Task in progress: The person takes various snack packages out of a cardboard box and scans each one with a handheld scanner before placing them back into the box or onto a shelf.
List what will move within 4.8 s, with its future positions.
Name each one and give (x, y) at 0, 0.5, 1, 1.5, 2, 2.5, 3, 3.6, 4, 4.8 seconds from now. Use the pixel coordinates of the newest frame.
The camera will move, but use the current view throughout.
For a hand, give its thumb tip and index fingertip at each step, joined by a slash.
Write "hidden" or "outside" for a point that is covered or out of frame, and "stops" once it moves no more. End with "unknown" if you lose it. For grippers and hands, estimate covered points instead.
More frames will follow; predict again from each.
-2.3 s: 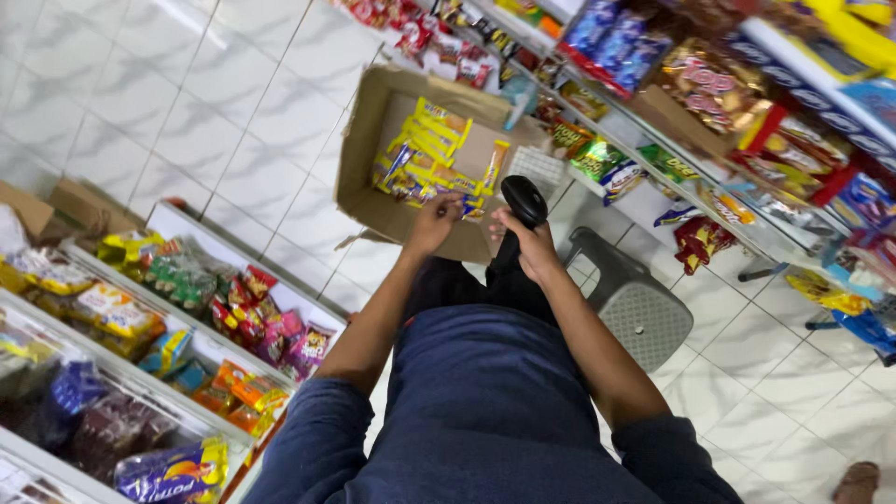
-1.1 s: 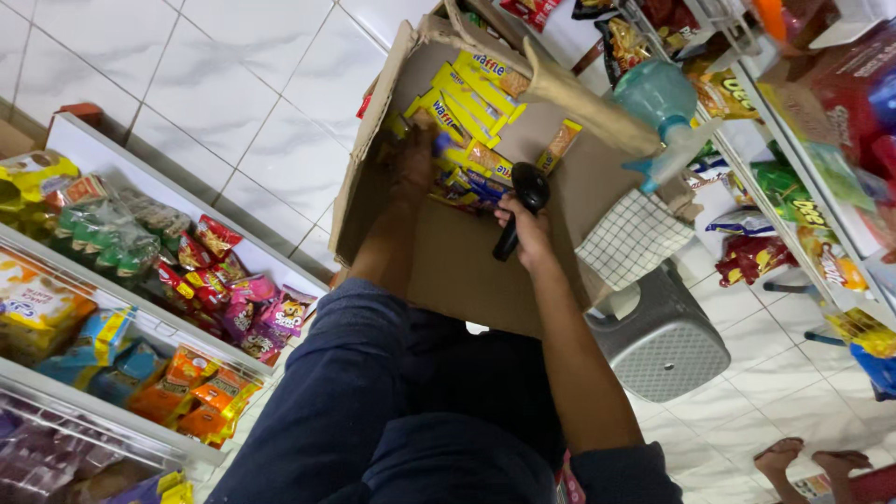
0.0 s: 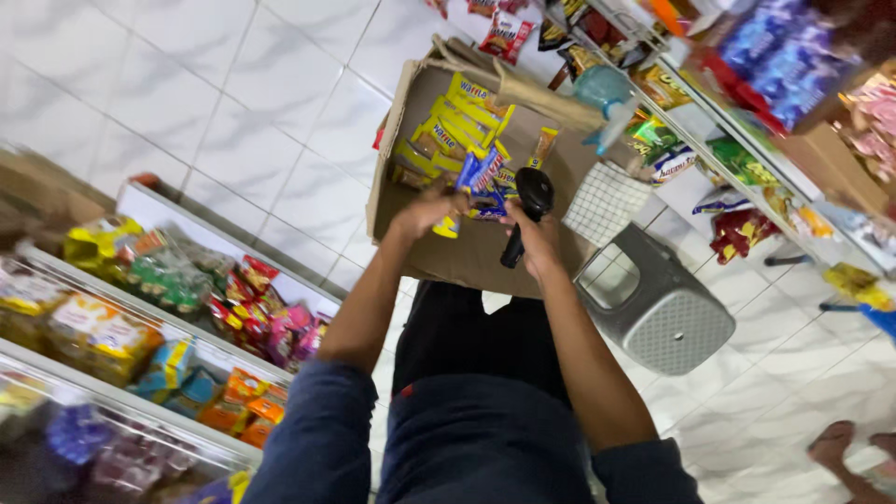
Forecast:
black handheld barcode scanner: (531, 197) (587, 239) (627, 230) (621, 336) (629, 327) (628, 299) (667, 309) (780, 483) (813, 489) (864, 403)
bunch of blue and yellow snack bars: (473, 179) (515, 247) (534, 246) (572, 261) (562, 243) (546, 244) (567, 258) (837, 332) (823, 311) (802, 402)
white checked cloth: (606, 203) (606, 203) (606, 211) (605, 299) (595, 288) (573, 276) (613, 280) (795, 380) (809, 377) (866, 444)
left hand: (465, 206)/(459, 178) (525, 276)/(524, 237) (540, 268)/(542, 249) (578, 285)/(579, 279) (563, 256)/(570, 227) (558, 272)/(562, 245) (576, 272)/(576, 226) (782, 366)/(843, 331) (789, 349)/(812, 308) (851, 470)/outside
right hand: (508, 206)/(512, 203) (556, 246)/(559, 244) (603, 237)/(616, 233) (579, 347)/(611, 319) (572, 331)/(602, 303) (571, 299)/(593, 270) (608, 302)/(624, 292) (747, 450)/(821, 461) (788, 457)/(858, 470) (797, 395)/(822, 377)

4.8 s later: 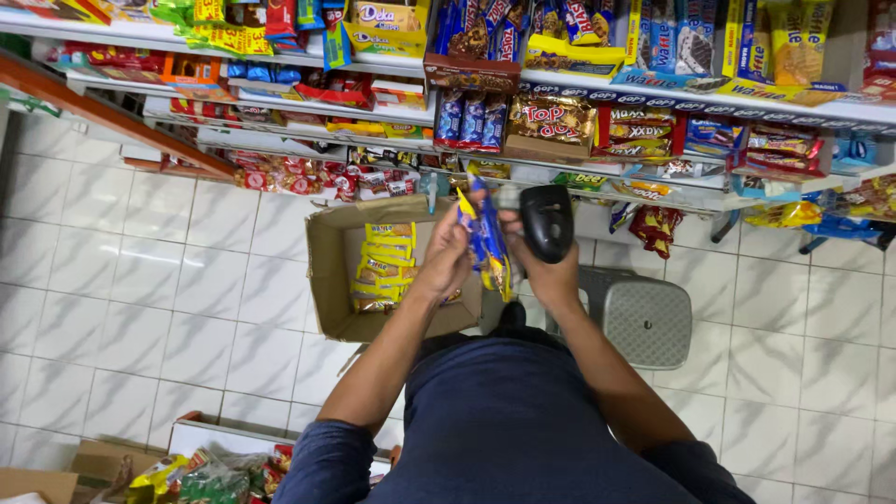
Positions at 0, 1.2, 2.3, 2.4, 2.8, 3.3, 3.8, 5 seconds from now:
black handheld barcode scanner: (546, 224) (558, 215) (533, 218) (529, 220) (532, 222) (541, 221) (515, 242) (515, 219)
bunch of blue and yellow snack bars: (483, 234) (490, 215) (466, 217) (466, 218) (458, 215) (449, 202) (421, 196) (430, 210)
white checked cloth: (510, 231) (485, 252) (472, 261) (474, 267) (471, 263) (472, 258) (462, 241) (463, 249)
left hand: (456, 231)/(484, 198) (460, 215)/(465, 197) (475, 226)/(470, 203) (473, 228)/(471, 207) (460, 219)/(457, 204) (462, 218)/(453, 206) (437, 201)/(426, 199) (438, 222)/(427, 209)
right hand: (510, 240)/(520, 225) (523, 238)/(534, 223) (500, 240)/(509, 222) (494, 244)/(502, 223) (497, 238)/(504, 223) (502, 238)/(516, 220) (489, 260)/(491, 257) (489, 242)/(493, 218)

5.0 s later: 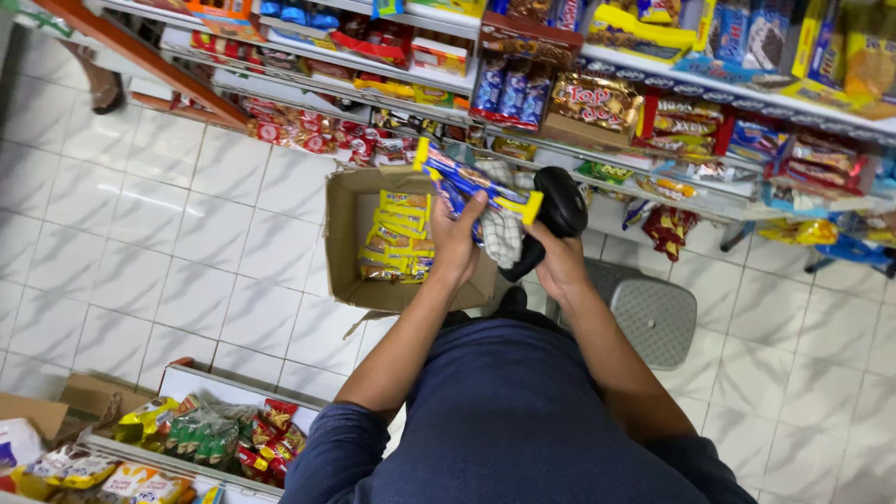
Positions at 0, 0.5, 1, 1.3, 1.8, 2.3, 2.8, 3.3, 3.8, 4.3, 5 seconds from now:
black handheld barcode scanner: (559, 204) (546, 205) (577, 205) (539, 188) (532, 218) (581, 237) (715, 244) (732, 249) (717, 277) (725, 273) (726, 203)
bunch of blue and yellow snack bars: (473, 183) (476, 207) (437, 198) (407, 236) (435, 241) (530, 233) (691, 223) (702, 218) (682, 212) (679, 218) (744, 154)
left hand: (483, 197)/(471, 182) (483, 223)/(479, 204) (446, 213)/(440, 206) (417, 246)/(415, 245) (451, 257)/(447, 255) (508, 235)/(513, 226) (628, 209)/(646, 197) (652, 239)/(646, 218) (636, 222)/(627, 210) (640, 235)/(634, 224) (686, 178)/(635, 113)
right hand: (529, 224)/(534, 201) (521, 227)/(531, 201) (547, 217)/(563, 216) (520, 204)/(533, 195) (512, 228)/(518, 230) (547, 256)/(558, 239) (681, 254)/(685, 244) (688, 256)/(701, 244) (690, 287)/(685, 284) (689, 277)/(688, 276) (678, 212)/(695, 192)

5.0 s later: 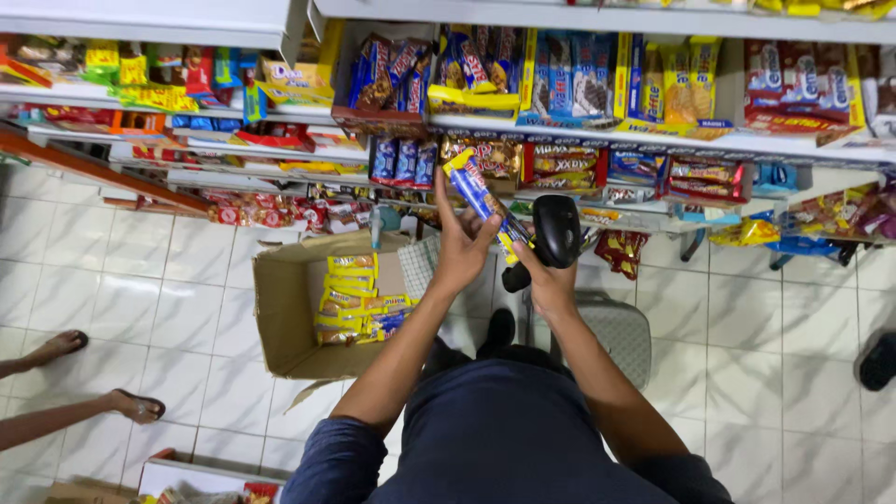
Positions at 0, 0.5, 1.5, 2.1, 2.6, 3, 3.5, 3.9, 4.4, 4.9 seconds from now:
black handheld barcode scanner: (554, 231) (554, 173) (555, 124) (521, 178) (426, 295) (397, 301) (391, 291) (390, 287) (392, 288) (445, 292)
bunch of blue and yellow snack bars: (486, 204) (488, 121) (483, 80) (483, 80) hidden hidden hidden hidden hidden hidden
bunch of yellow waffle packets: (350, 290) (350, 290) (350, 290) (350, 290) (350, 290) (350, 290) (359, 279) (368, 283) (323, 300) (355, 314)
left hand: (497, 219)/(442, 173) (501, 160)/(482, 130) (476, 123)/(474, 109) (465, 176)/(461, 155) (387, 314)/(390, 316) (392, 316)/(378, 305) (372, 277)/(341, 280) (377, 276)/(360, 275) (344, 295)/(327, 291) (387, 294)/(379, 280)
right hand: (516, 246)/(530, 225) (519, 170)/(537, 161) (524, 132)/(538, 128) (493, 185)/(509, 167) (419, 315)/(423, 312) (391, 316)/(398, 319) (384, 302)/(389, 304) (382, 298)/(388, 300) (381, 307)/(390, 305) (422, 316)/(433, 294)

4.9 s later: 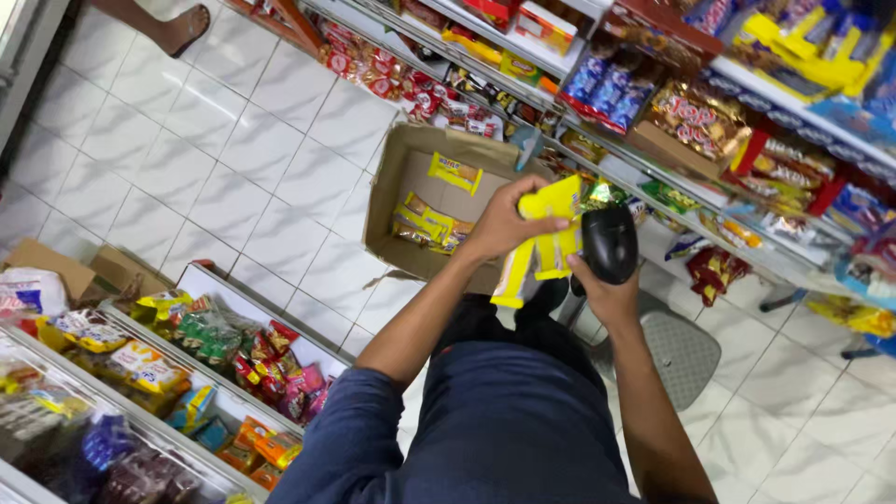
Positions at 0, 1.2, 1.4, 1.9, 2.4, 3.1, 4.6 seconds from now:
black handheld barcode scanner: (609, 245) (636, 278) (631, 277) (679, 275) (799, 305) (790, 315) (873, 266)
bunch of yellow waffle packets: (546, 234) (601, 252) (601, 249) (640, 246) (738, 252) (759, 245) (812, 211)
left hand: (565, 223)/(558, 202) (602, 255)/(602, 235) (601, 257)/(603, 237) (636, 254)/(635, 229) (715, 260)/(703, 241) (733, 251)/(715, 235) (765, 222)/(752, 197)
right hand: (571, 259)/(590, 240) (595, 288)/(610, 273) (595, 288)/(609, 272) (636, 291)/(650, 273) (745, 299)/(764, 291) (754, 318)/(753, 307) (817, 262)/(842, 250)

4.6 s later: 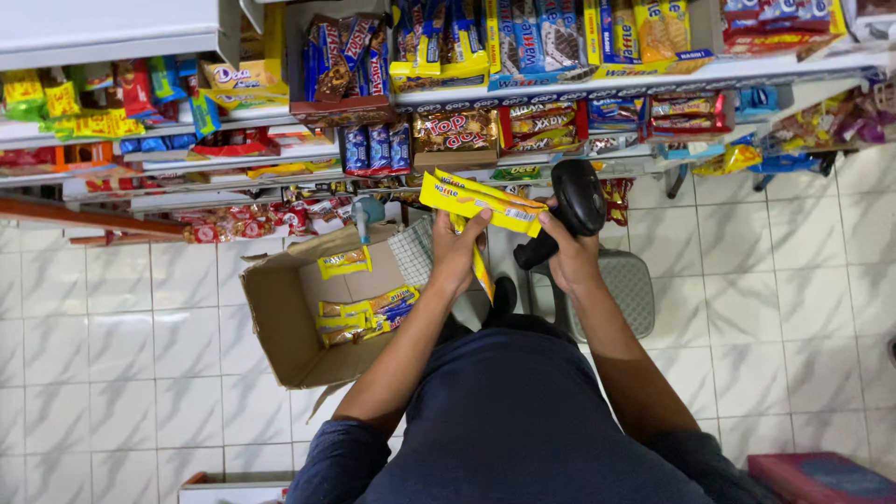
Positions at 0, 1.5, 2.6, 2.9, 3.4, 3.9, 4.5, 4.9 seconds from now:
black handheld barcode scanner: (577, 199) (534, 231) (555, 257) (543, 247) (571, 228) (528, 235) (518, 233) (480, 263)
bunch of yellow waffle packets: (482, 204) (467, 194) (494, 233) (491, 217) (508, 217) (477, 226) (427, 233) (399, 222)
left hand: (488, 213)/(474, 198) (470, 196)/(456, 186) (506, 235)/(500, 220) (497, 213)/(500, 204) (463, 229)/(463, 198) (469, 224)/(480, 211) (437, 240)/(431, 225) (417, 237)/(406, 223)
right hand: (543, 218)/(554, 199) (505, 246)/(508, 235) (515, 265)/(544, 245) (503, 260)/(522, 248) (529, 245)/(544, 223) (500, 258)/(511, 237) (486, 251)/(496, 234) (455, 287)/(457, 279)

